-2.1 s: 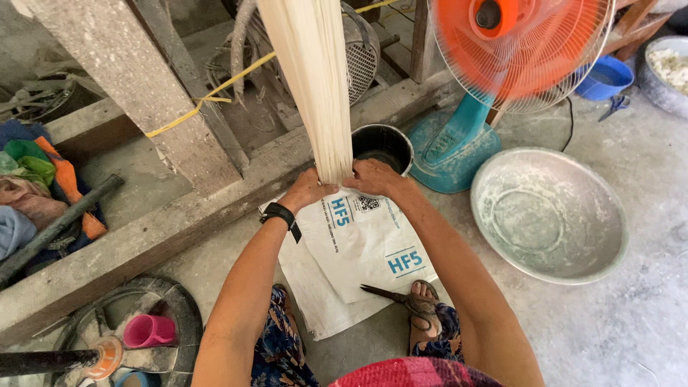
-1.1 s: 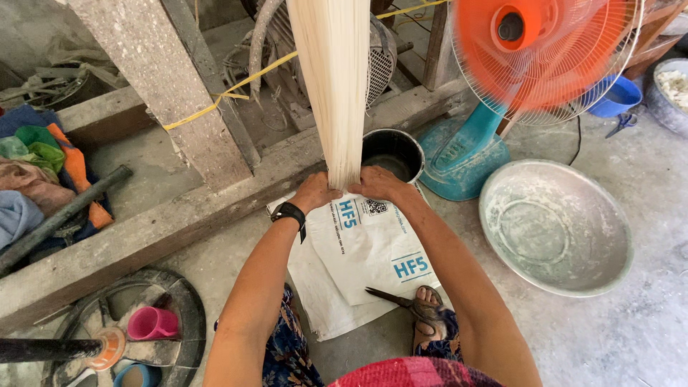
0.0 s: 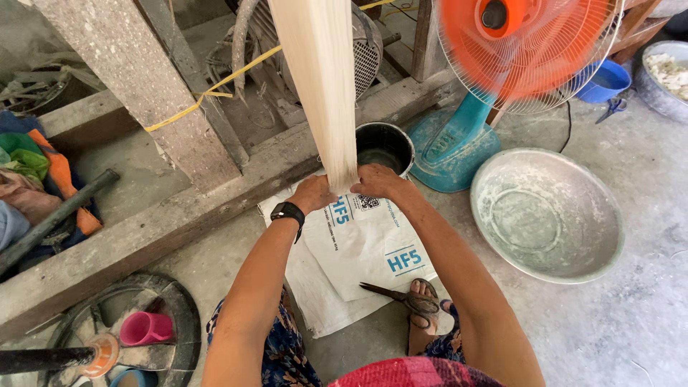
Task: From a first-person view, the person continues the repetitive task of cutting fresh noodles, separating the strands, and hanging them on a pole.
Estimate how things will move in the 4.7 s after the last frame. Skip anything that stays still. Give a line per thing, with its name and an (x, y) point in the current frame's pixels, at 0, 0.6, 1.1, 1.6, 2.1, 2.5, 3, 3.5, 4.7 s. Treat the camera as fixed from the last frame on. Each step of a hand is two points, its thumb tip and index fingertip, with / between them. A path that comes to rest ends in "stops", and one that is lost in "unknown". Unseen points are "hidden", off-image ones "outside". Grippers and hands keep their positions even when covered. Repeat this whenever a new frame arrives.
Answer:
bundle of fresh noodles: (330, 120) (331, 122) (331, 125) (334, 127) (339, 129) (339, 128) (343, 128) (341, 127) (322, 118)
left hand: (346, 201)/(342, 185) (343, 205)/(338, 191) (343, 206)/(339, 195) (343, 211)/(340, 199) (346, 209)/(341, 200) (352, 212)/(348, 203) stops
right hand: (342, 195)/(357, 192) (343, 197)/(358, 190) (350, 201)/(363, 192) (354, 202)/(366, 193) (356, 201)/(369, 194) (362, 200)/(375, 191) (364, 200)/(375, 191) (365, 200)/(373, 191) (371, 199)/(380, 191)

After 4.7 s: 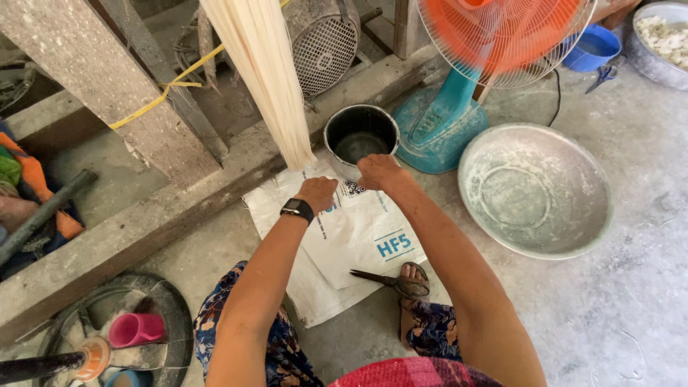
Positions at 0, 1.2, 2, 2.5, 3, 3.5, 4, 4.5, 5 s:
large dark metal scissors: (394, 283) (394, 283) (394, 283) (394, 283) (394, 283) (394, 286) (391, 284) (427, 236) (370, 141)
bundle of fresh noodles: (277, 102) (277, 102) (277, 102) (277, 102) (277, 102) (301, 110) (287, 128) (290, 176) (276, 177)
left hand: (336, 205)/(336, 192) (326, 209)/(325, 195) (343, 214)/(345, 206) (338, 217)/(338, 202) (245, 129)/(240, 133) (246, 46)/(283, 35) (250, 99)/(313, 83) (321, 151)/(318, 137) (311, 154)/(308, 142)
right hand: (354, 186)/(363, 178) (360, 186)/(370, 178) (366, 184)/(376, 175) (372, 181)/(383, 175) (393, 171)/(400, 167) (408, 288)/(405, 280) (404, 306)/(401, 272) (419, 263)/(425, 253) (401, 200)/(408, 146)

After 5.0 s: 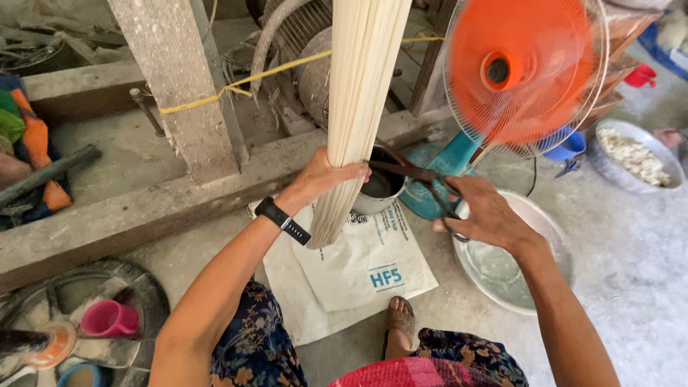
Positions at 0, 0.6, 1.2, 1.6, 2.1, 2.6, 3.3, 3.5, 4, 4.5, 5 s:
large dark metal scissors: (419, 175) (378, 167) (383, 181) (381, 188) (404, 216) (388, 315) hidden hidden hidden hidden hidden
bundle of fresh noodles: (342, 188) (333, 204) (325, 223) (327, 229) (339, 234) (374, 249) (539, 339) outside outside outside outside
left hand: (373, 175)/(368, 165) (367, 192)/(363, 182) (364, 205)/(354, 213) (369, 213)/(357, 222) (374, 238)/(360, 241) (399, 241)/(390, 244) (548, 329)/(565, 301) (508, 322)/(508, 307) (473, 313)/(473, 298) (465, 308)/(465, 294) (455, 297)/(452, 284)
right hand: (433, 231)/(444, 187) (393, 199)/(415, 167) (406, 203)/(421, 189) (408, 209)/(417, 195) (401, 239)/(422, 237) (414, 308)/(410, 304) (530, 322)/(541, 294) outside unknown

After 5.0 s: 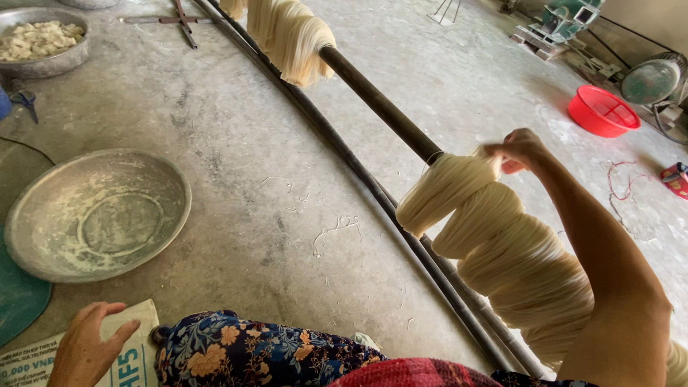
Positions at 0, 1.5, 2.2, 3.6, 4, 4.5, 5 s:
right hand: (486, 151)/(500, 151) outside outside outside outside outside outside

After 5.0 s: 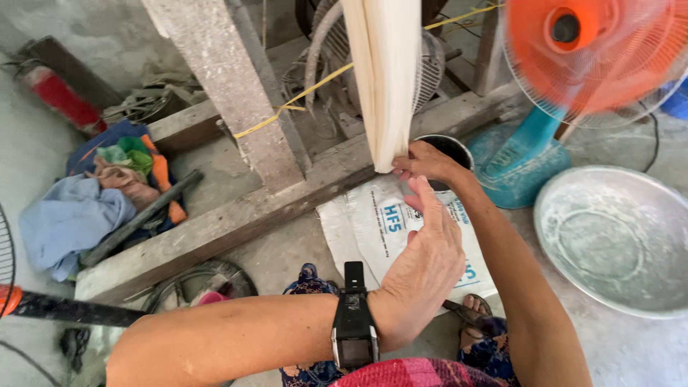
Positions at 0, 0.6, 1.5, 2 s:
long fresh noodle strands: (385, 86) (389, 87) (386, 102) (387, 102)
left hand: (425, 244)/(413, 235) (442, 257)/(424, 225) (434, 258)/(419, 226) (428, 251)/(422, 220)

